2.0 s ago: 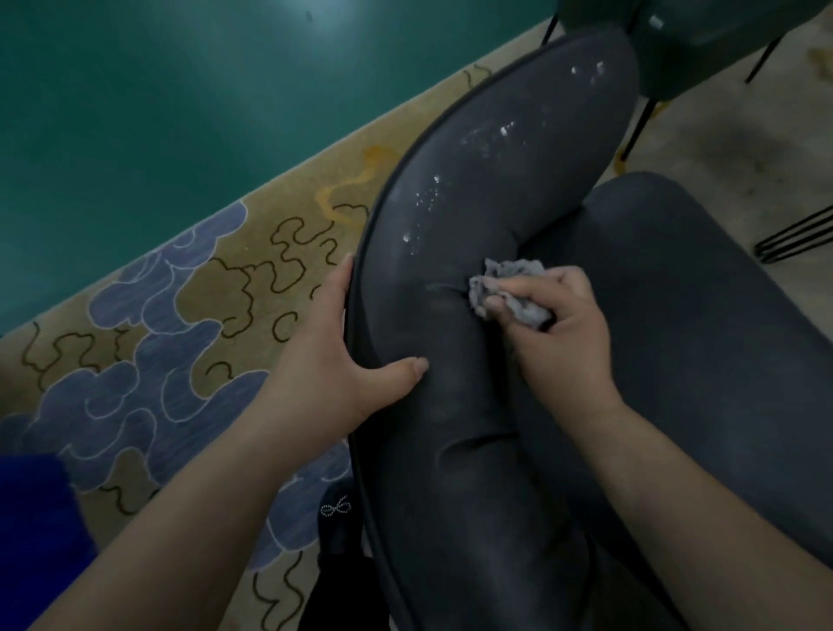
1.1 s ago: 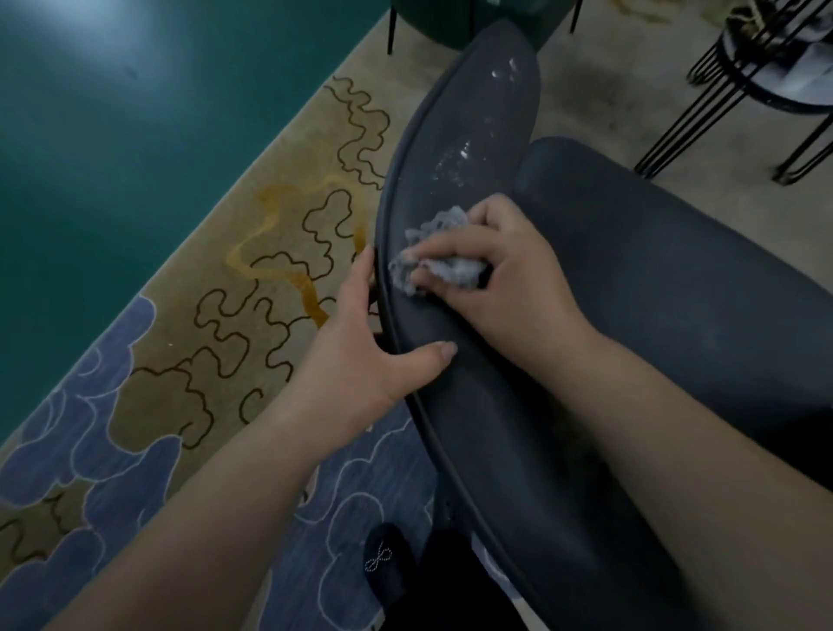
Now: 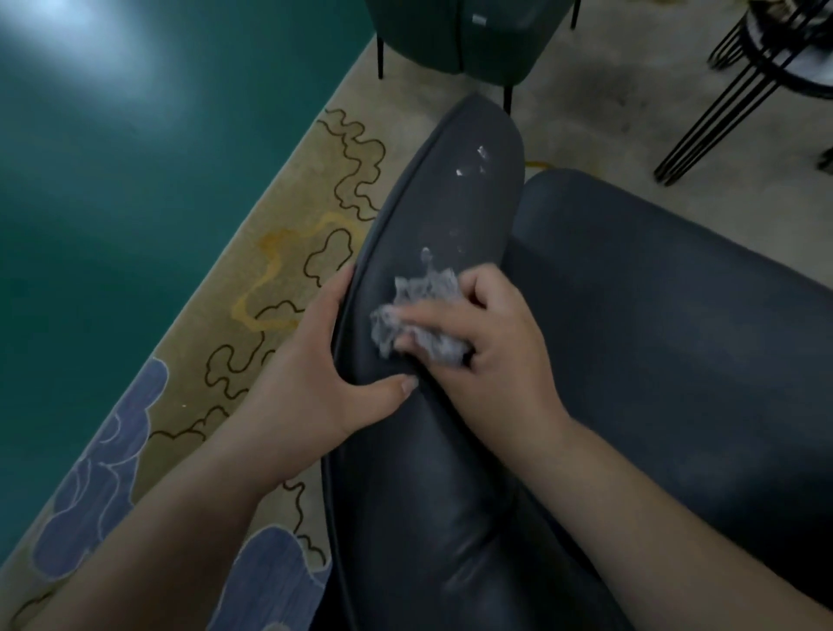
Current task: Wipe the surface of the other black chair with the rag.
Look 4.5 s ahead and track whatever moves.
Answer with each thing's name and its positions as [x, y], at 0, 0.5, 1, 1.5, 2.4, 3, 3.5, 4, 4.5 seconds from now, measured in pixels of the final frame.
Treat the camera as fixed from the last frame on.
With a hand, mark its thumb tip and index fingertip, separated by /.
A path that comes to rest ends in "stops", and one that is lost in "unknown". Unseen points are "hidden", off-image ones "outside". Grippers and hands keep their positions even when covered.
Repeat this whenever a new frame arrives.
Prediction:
gray rag: [420, 317] [444, 232] [458, 187] [494, 165] [512, 319] [506, 328] [510, 374] [504, 427] [625, 395]
left hand: [411, 383]/[365, 264] [420, 299]/[401, 177] [435, 255]/[424, 133] [438, 252]/[425, 138] [429, 274]/[405, 155] [421, 330]/[390, 190] [423, 336]/[385, 189] [426, 333]/[383, 192] [408, 289]/[386, 174]
right hand: [397, 329]/[392, 301] [414, 243]/[421, 207] [429, 194]/[442, 165] [477, 164]/[485, 145] [502, 304]/[501, 293] [500, 314]/[499, 306] [510, 367]/[504, 348] [508, 434]/[499, 438] [617, 383]/[603, 381]

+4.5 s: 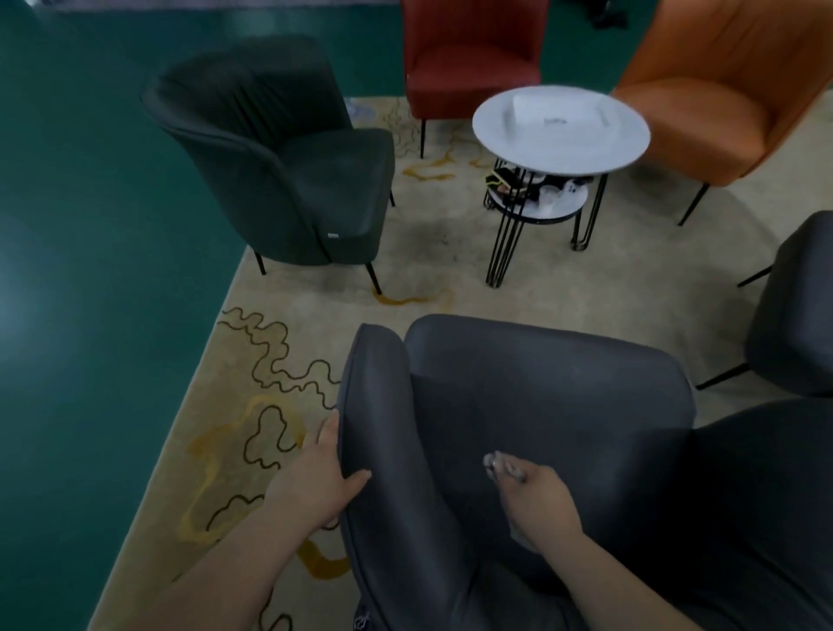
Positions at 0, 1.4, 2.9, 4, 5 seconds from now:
gray rag: [502, 468] [254, 295] [398, 146] [555, 78] [599, 76]
left hand: [373, 464]/[335, 401] [99, 356]/[102, 299] [310, 140]/[323, 117] [482, 84]/[493, 69] [548, 103]/[540, 94]
right hand: [495, 465]/[492, 464] [240, 266]/[259, 276] [406, 113]/[415, 129] [568, 55]/[564, 63] [594, 72]/[595, 66]

